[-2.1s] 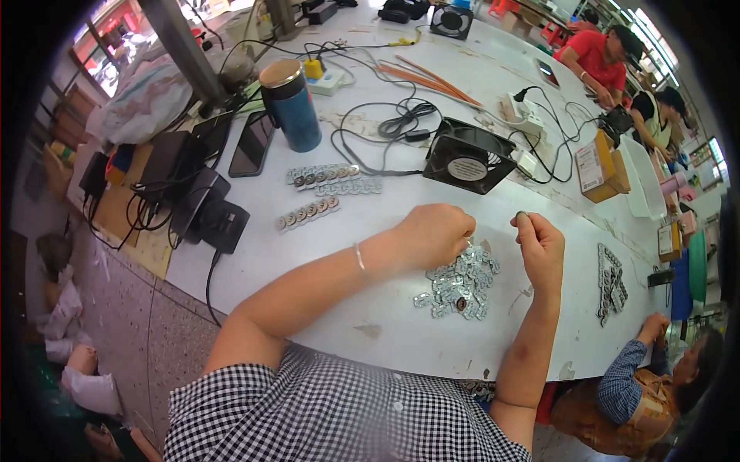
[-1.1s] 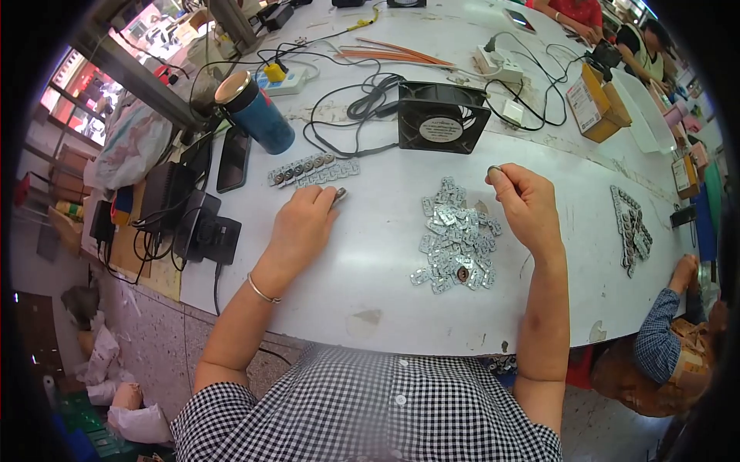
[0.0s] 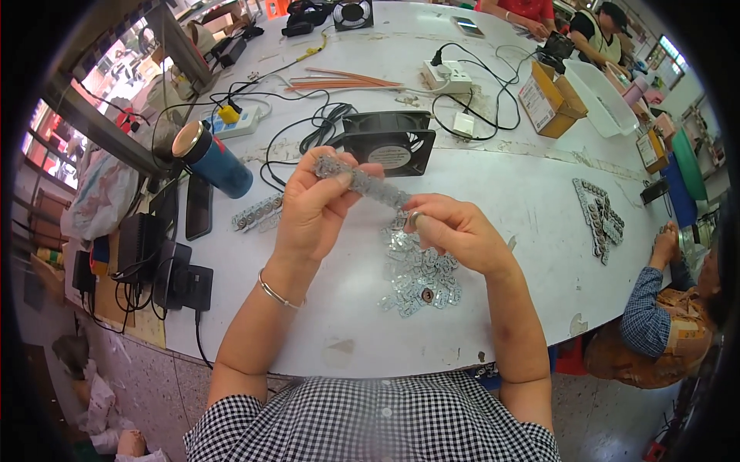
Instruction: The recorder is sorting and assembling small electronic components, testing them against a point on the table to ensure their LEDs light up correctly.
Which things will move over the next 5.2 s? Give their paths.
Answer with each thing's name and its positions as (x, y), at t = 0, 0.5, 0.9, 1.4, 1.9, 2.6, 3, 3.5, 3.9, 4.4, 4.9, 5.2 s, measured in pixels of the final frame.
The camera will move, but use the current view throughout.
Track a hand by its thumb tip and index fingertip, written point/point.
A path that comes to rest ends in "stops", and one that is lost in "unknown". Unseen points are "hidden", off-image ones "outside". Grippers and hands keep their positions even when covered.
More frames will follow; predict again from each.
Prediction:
strip of small LED circuit boards: (363, 184) (397, 235) (395, 215) (398, 224) (401, 220) (398, 234) (403, 214) (401, 213) (402, 212) (403, 199) (414, 197) (416, 202)
coin cell battery: (414, 217) (419, 209) (422, 203) (409, 219) (409, 215) (414, 219) (416, 209) (413, 208) (411, 208) (415, 189) (427, 185) (429, 193)
left hand: (347, 179)/(340, 158) (385, 244)/(405, 211) (388, 226)/(393, 208) (388, 227)/(392, 218) (392, 229)/(396, 220) (387, 241)/(394, 235) (390, 219)/(399, 198) (390, 221)/(399, 204) (387, 217)/(396, 202) (391, 209)/(397, 192) (404, 220)/(409, 187) (406, 223)/(411, 197)
right hand: (418, 221)/(409, 230) (408, 245)/(411, 244) (430, 205)/(422, 209) (413, 225)/(415, 230) (412, 229)/(413, 237) (412, 228)/(407, 241) (417, 215)/(414, 223) (415, 216)/(416, 227) (414, 213)/(413, 218) (412, 197)/(410, 196) (427, 189)/(424, 189) (429, 195)/(424, 200)

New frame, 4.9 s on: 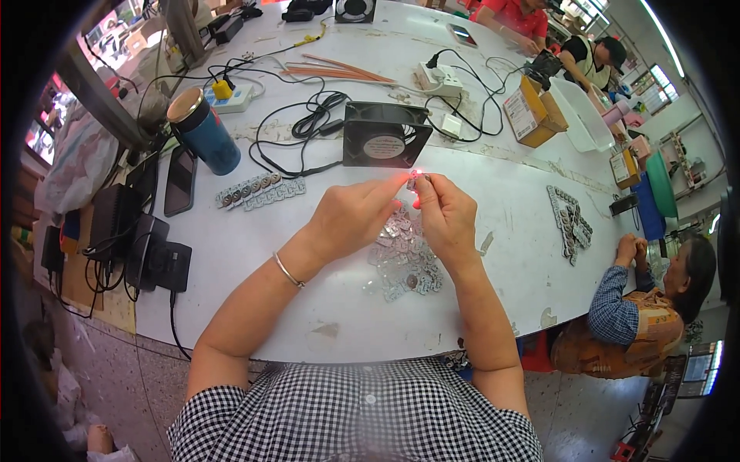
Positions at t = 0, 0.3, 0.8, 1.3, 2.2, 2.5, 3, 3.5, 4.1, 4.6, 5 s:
strip of small LED circuit boards: (409, 185) (411, 191) (391, 211) (387, 218) (400, 214) (404, 199) (402, 203) (403, 191) (409, 179) (414, 219) (411, 234)
coin cell battery: (420, 177) (420, 184) (403, 204) (394, 213) (414, 202) (416, 195) (411, 198) (412, 187) (417, 176) (422, 218) (421, 233)
left hand: (395, 207)/(405, 176) (396, 211)/(404, 186) (393, 226)/(414, 174) (392, 230)/(419, 177) (388, 226)/(391, 226) (387, 204)/(399, 186) (383, 203)/(394, 194) (388, 196)/(392, 182) (388, 203)/(400, 174) (403, 224)/(409, 209) (412, 254)/(445, 202)
right hand: (421, 180)/(415, 180) (421, 186)/(414, 190) (411, 209)/(404, 209) (397, 218)/(401, 226) (412, 215)/(410, 227) (418, 199)/(423, 208) (411, 205)/(415, 212) (412, 192)/(417, 199) (418, 177)/(415, 177) (424, 220)/(424, 226) (427, 242)/(422, 240)

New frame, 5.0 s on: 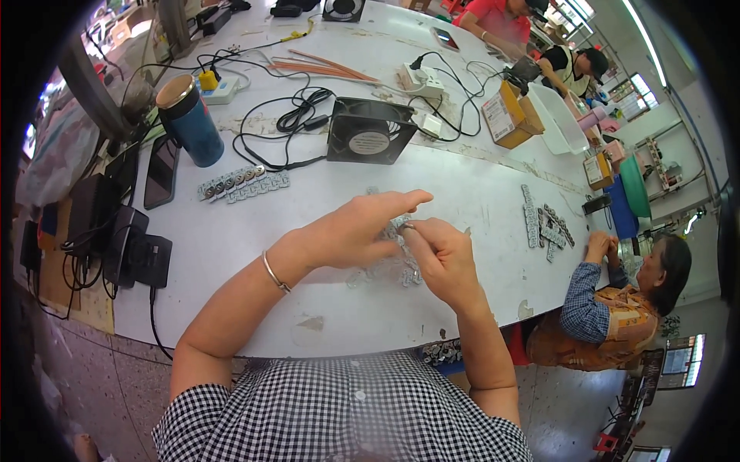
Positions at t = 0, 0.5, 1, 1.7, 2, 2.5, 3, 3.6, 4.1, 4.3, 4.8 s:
strip of small LED circuit boards: (395, 228) (395, 229) (406, 232) (398, 195) (397, 193) (392, 192) (389, 171) (395, 195) (387, 213) stops
coin cell battery: (405, 226) (412, 226) (420, 226) (409, 191) (406, 188) (401, 188) (398, 167) (405, 193) (397, 207) stops
left hand: (397, 247)/(430, 196) (397, 251)/(436, 201) (389, 238)/(396, 234) (379, 194)/(393, 174) (380, 201)/(390, 181) (373, 197)/(384, 184) (373, 185)/(379, 164) (384, 202)/(391, 184) (383, 226)/(412, 181) (381, 224)/(413, 179) (382, 226)/(418, 186)
right hand: (411, 235)/(406, 233) (398, 240)/(394, 241) (419, 229)/(425, 252) (410, 197)/(416, 209) (406, 193)/(411, 204) (403, 193)/(406, 197) (399, 172)/(403, 182) (405, 197)/(407, 204) (402, 213)/(399, 215) (397, 212)/(396, 221) (391, 214)/(388, 220)

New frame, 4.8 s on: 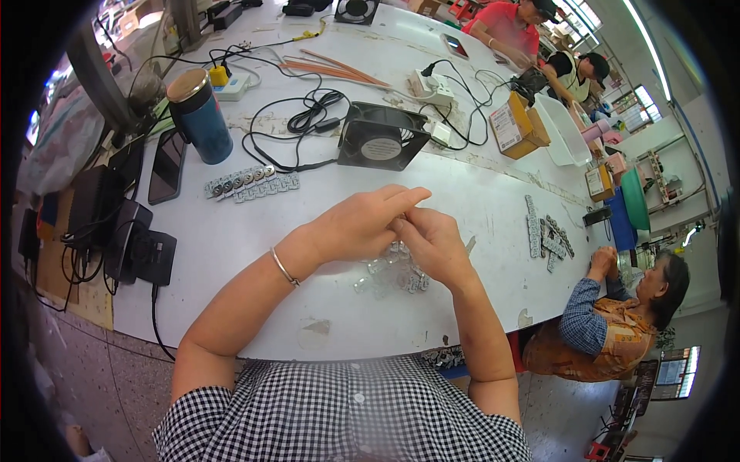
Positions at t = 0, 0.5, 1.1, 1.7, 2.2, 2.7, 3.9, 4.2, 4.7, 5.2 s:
strip of small LED circuit boards: (396, 222) (398, 225) (406, 200) (400, 198) (396, 188) (397, 172) (390, 220) (392, 215) (390, 210) (401, 228)
coin cell battery: (407, 216) (412, 220) (414, 196) (408, 193) (404, 184) (405, 168) (400, 216) (404, 214) (401, 213) (416, 212)
left hand: (389, 233)/(427, 195) (391, 233)/(395, 232) (388, 201)/(402, 184) (378, 199)/(394, 187) (377, 191)/(389, 177) (383, 190)/(391, 165) (380, 229)/(419, 187) (383, 223)/(414, 186) (390, 221)/(414, 193) (390, 225)/(388, 232)
right hand: (399, 221)/(395, 227) (412, 225)/(408, 236) (417, 200)/(417, 204) (409, 198)/(411, 204) (406, 189)/(407, 193) (405, 170)/(411, 181) (403, 222)/(399, 224) (405, 221)/(403, 224) (403, 218)/(401, 225) (414, 212)/(405, 224)

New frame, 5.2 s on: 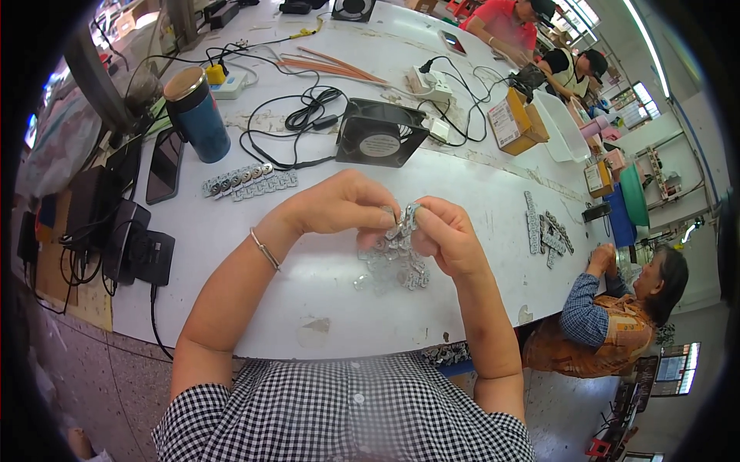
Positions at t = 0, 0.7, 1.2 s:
strip of small LED circuit boards: (401, 225) (401, 195) (395, 191)
coin cell battery: (416, 209) (409, 188) (403, 185)
left hand: (390, 222)/(388, 229) (386, 196)/(400, 178) (378, 194)/(391, 180)
right hand: (414, 209)/(405, 221) (409, 193)/(407, 202) (402, 189)/(400, 196)

